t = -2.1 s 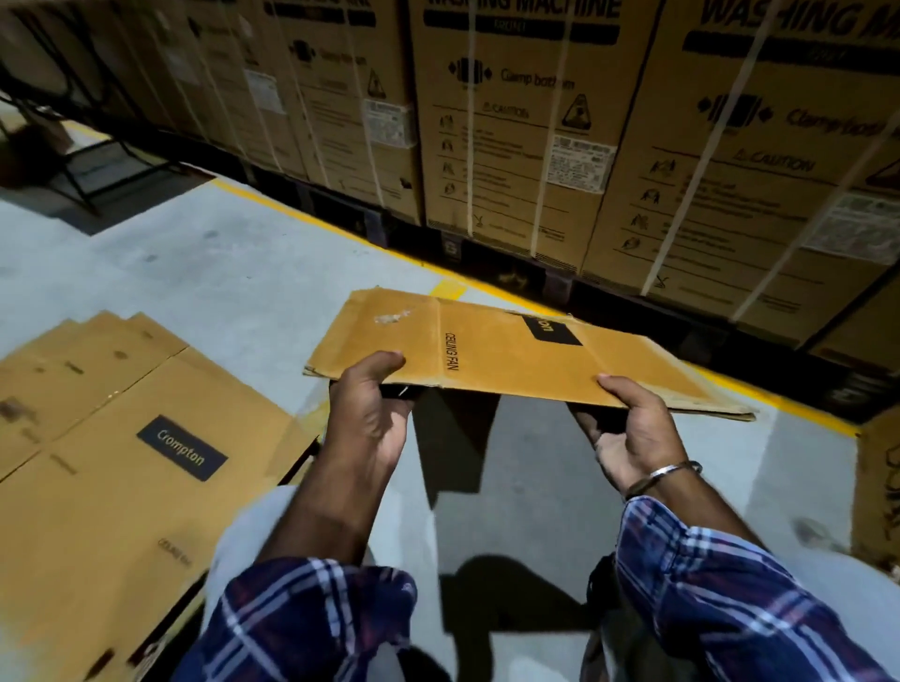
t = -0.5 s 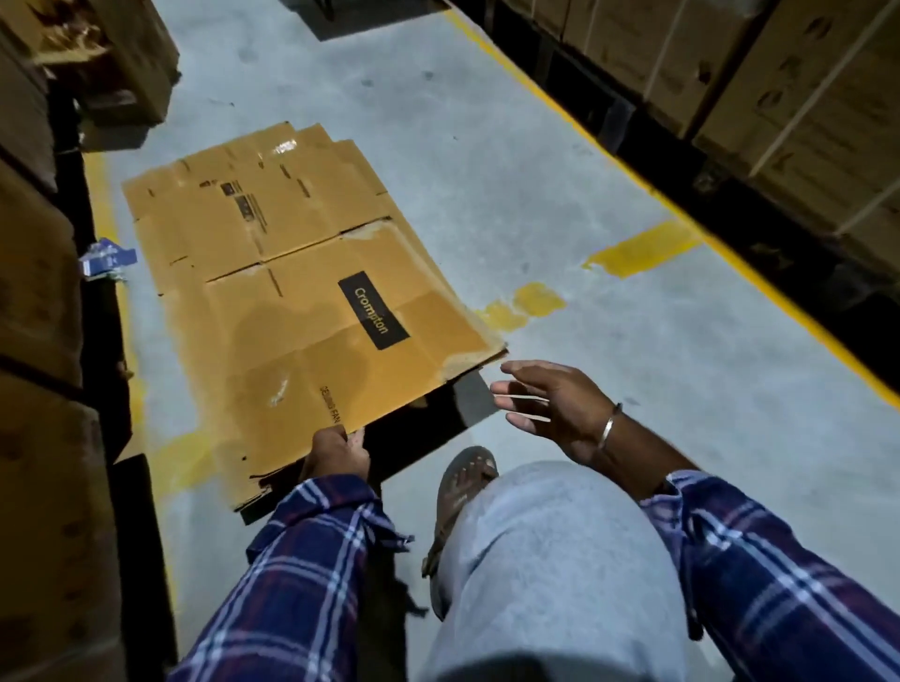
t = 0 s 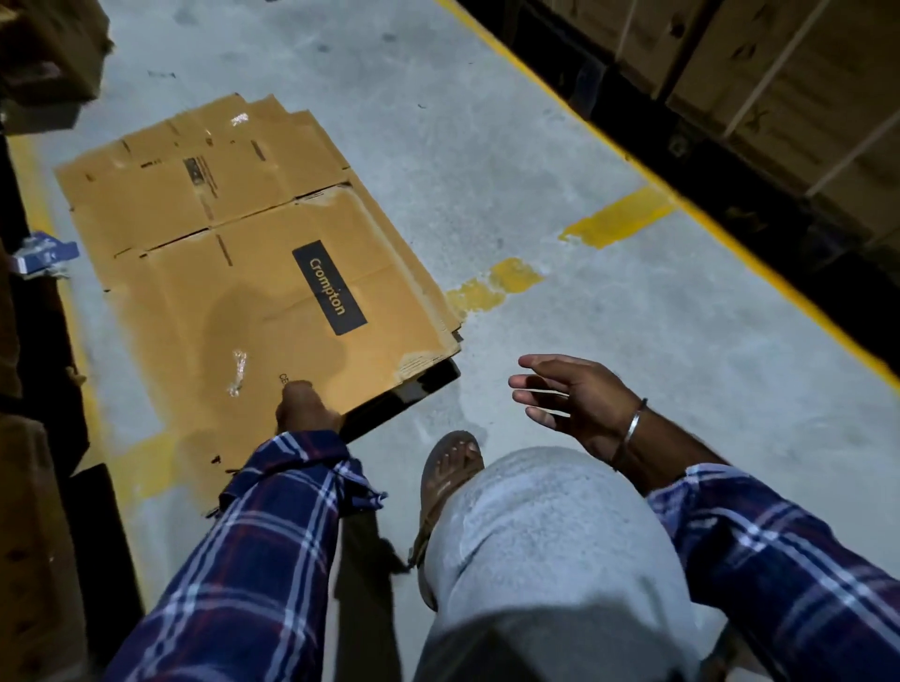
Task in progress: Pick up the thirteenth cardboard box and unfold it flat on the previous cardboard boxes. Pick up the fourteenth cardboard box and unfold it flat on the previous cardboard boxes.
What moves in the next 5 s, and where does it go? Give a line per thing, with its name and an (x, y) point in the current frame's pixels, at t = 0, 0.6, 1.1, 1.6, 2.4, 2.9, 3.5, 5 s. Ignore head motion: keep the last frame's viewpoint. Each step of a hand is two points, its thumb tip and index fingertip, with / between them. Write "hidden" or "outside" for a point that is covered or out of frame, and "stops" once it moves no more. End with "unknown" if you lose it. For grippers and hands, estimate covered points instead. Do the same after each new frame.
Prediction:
flattened Crompton cardboard box: (292, 316) (551, 366) stops
brown Crompton cardboard box: hidden hidden hidden hidden outside outside outside (789, 404)
left hand: (320, 393)/(311, 391) (767, 336)/(756, 354) unknown
right hand: (535, 364)/(520, 365) outside unknown

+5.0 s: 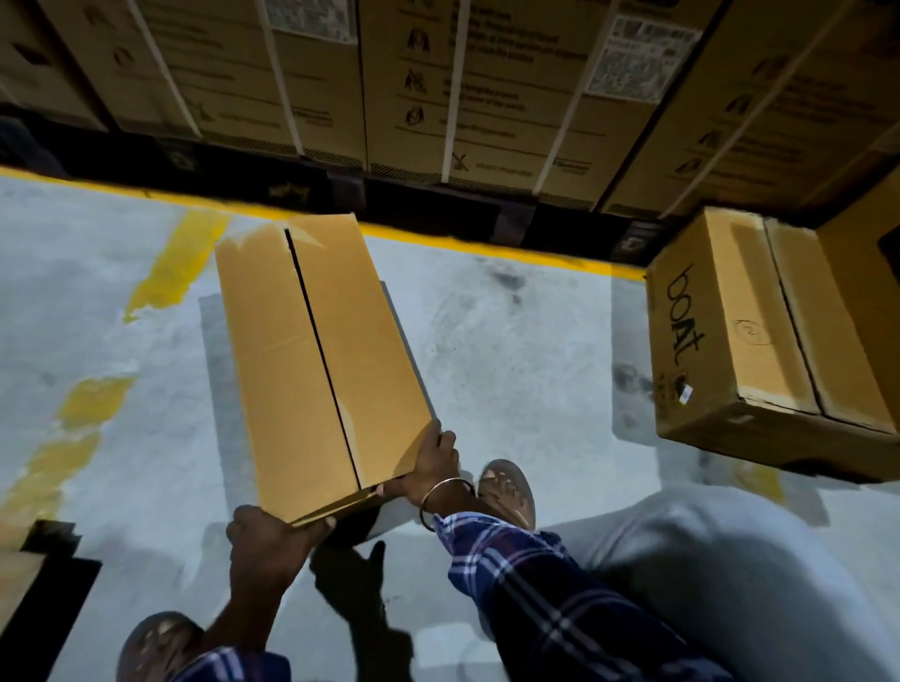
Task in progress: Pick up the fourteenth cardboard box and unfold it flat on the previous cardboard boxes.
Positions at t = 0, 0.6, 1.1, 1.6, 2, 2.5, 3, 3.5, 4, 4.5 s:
brown Crompton cardboard box: (323, 373) (301, 379) (318, 378) (320, 371) (315, 370) (304, 382) (319, 412) (316, 376) (318, 438) (318, 441)
left hand: (335, 517)/(278, 535) (225, 494)/(254, 521) (179, 529)/(227, 523) (224, 476)/(194, 502) (229, 453)/(263, 457) (188, 426)/(238, 449) (309, 579)/(292, 527) (309, 534)/(315, 509) (330, 606)/(330, 576) (260, 503)/(250, 468)
right hand: (375, 491)/(440, 420) (378, 461)/(420, 433) (483, 419)/(466, 444) (448, 417)/(458, 418) (428, 397)/(429, 427) (421, 364)/(402, 394) (394, 538)/(394, 493) (399, 494)/(382, 486) (416, 560)/(397, 536) (374, 574)/(361, 559)

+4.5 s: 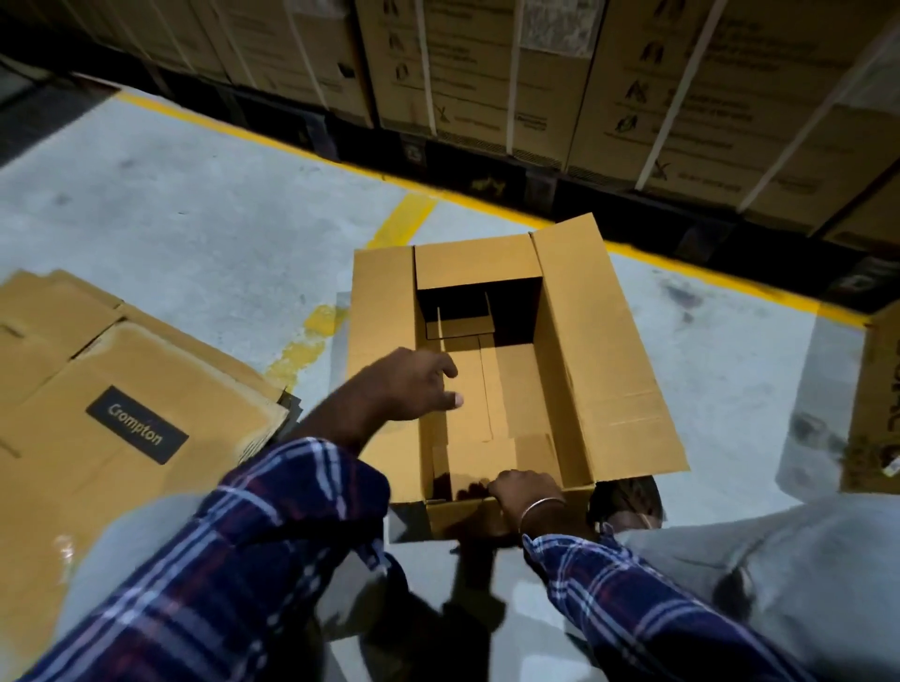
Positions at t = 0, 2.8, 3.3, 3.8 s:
brown Crompton cardboard box: (492, 380) hidden hidden (705, 286)

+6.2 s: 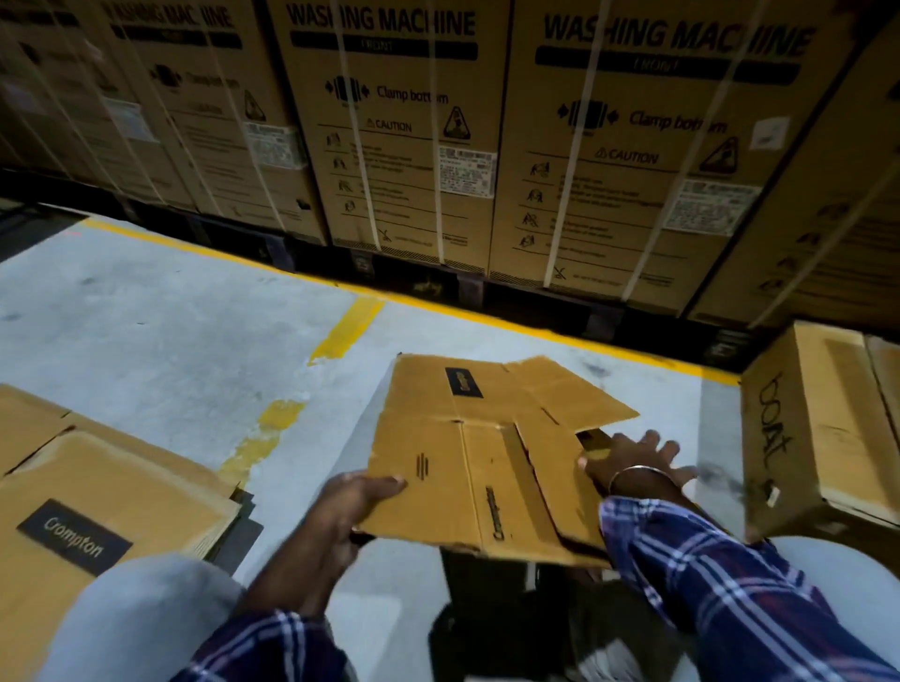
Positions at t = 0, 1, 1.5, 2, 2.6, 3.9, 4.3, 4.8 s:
brown Crompton cardboard box: (485, 450) (453, 418) (486, 419) (495, 432) (463, 442) outside outside outside
left hand: (406, 490)/(407, 489) (374, 445)/(372, 440) (376, 444)/(372, 440) (364, 483)/(363, 474) (367, 473)/(358, 468) outside outside outside
right hand: (586, 464)/(621, 452) (558, 458)/(599, 513) (571, 453)/(552, 488) (578, 454)/(579, 460) (549, 462)/(558, 464) (60, 595)/(67, 604) (10, 608)/(78, 579) (17, 573)/(25, 575)

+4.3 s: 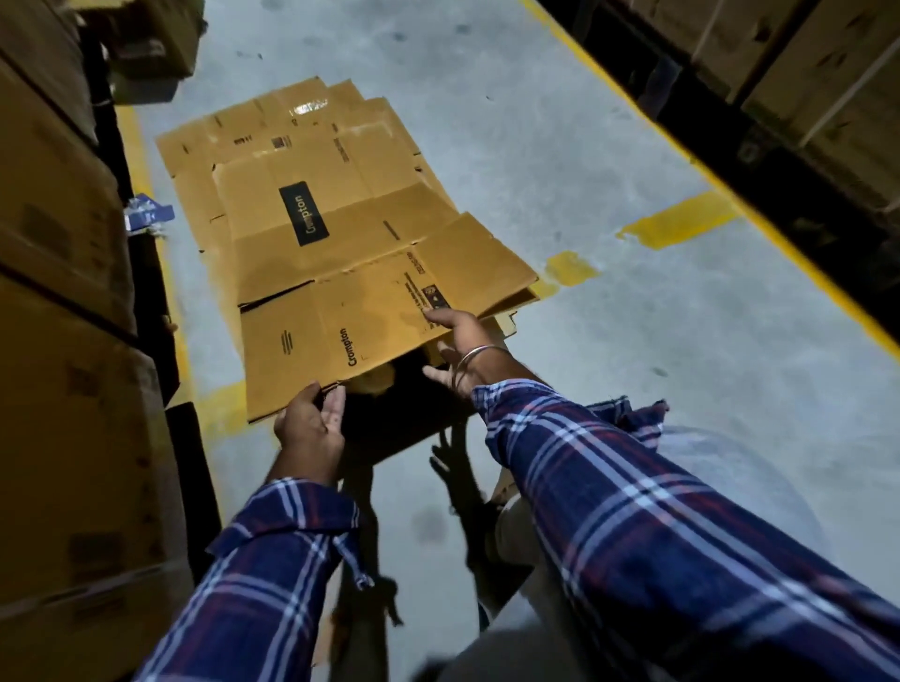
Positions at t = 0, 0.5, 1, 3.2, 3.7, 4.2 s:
left hand: (321, 383)/(314, 387) (375, 378)/(378, 385) (641, 254)/(653, 249) outside outside outside
right hand: (416, 311)/(439, 316) (429, 287)/(424, 290) (850, 223)/(814, 206) unknown

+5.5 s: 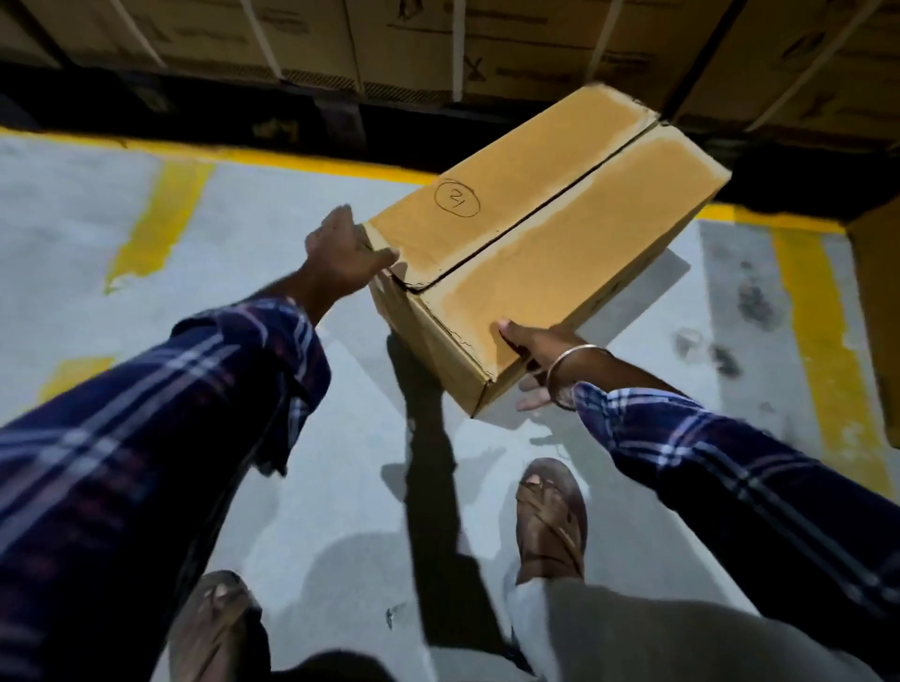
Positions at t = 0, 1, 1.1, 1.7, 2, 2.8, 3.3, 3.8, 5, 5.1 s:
boAt cardboard box: (534, 232) (237, 365) (220, 375) (251, 343) (246, 351) (296, 346) (295, 359) (255, 397) (269, 366) (285, 362)
left hand: (395, 247)/(348, 212) (186, 592)/(168, 537) (153, 598)/(164, 487) (239, 539)/(239, 433) (227, 527)/(231, 427) (183, 506)/(187, 421) (199, 501)/(203, 423) (227, 557)/(220, 469) (158, 546)/(98, 519) (209, 502)/(145, 530)
right hand: (491, 317)/(518, 349) (364, 517)/(417, 426) (354, 526)/(405, 414) (352, 478)/(382, 389) (356, 468)/(376, 416) (421, 393)/(457, 400) (432, 423)/(444, 434) (130, 525)/(192, 430) (199, 548)/(231, 408) (190, 556)/(227, 419)

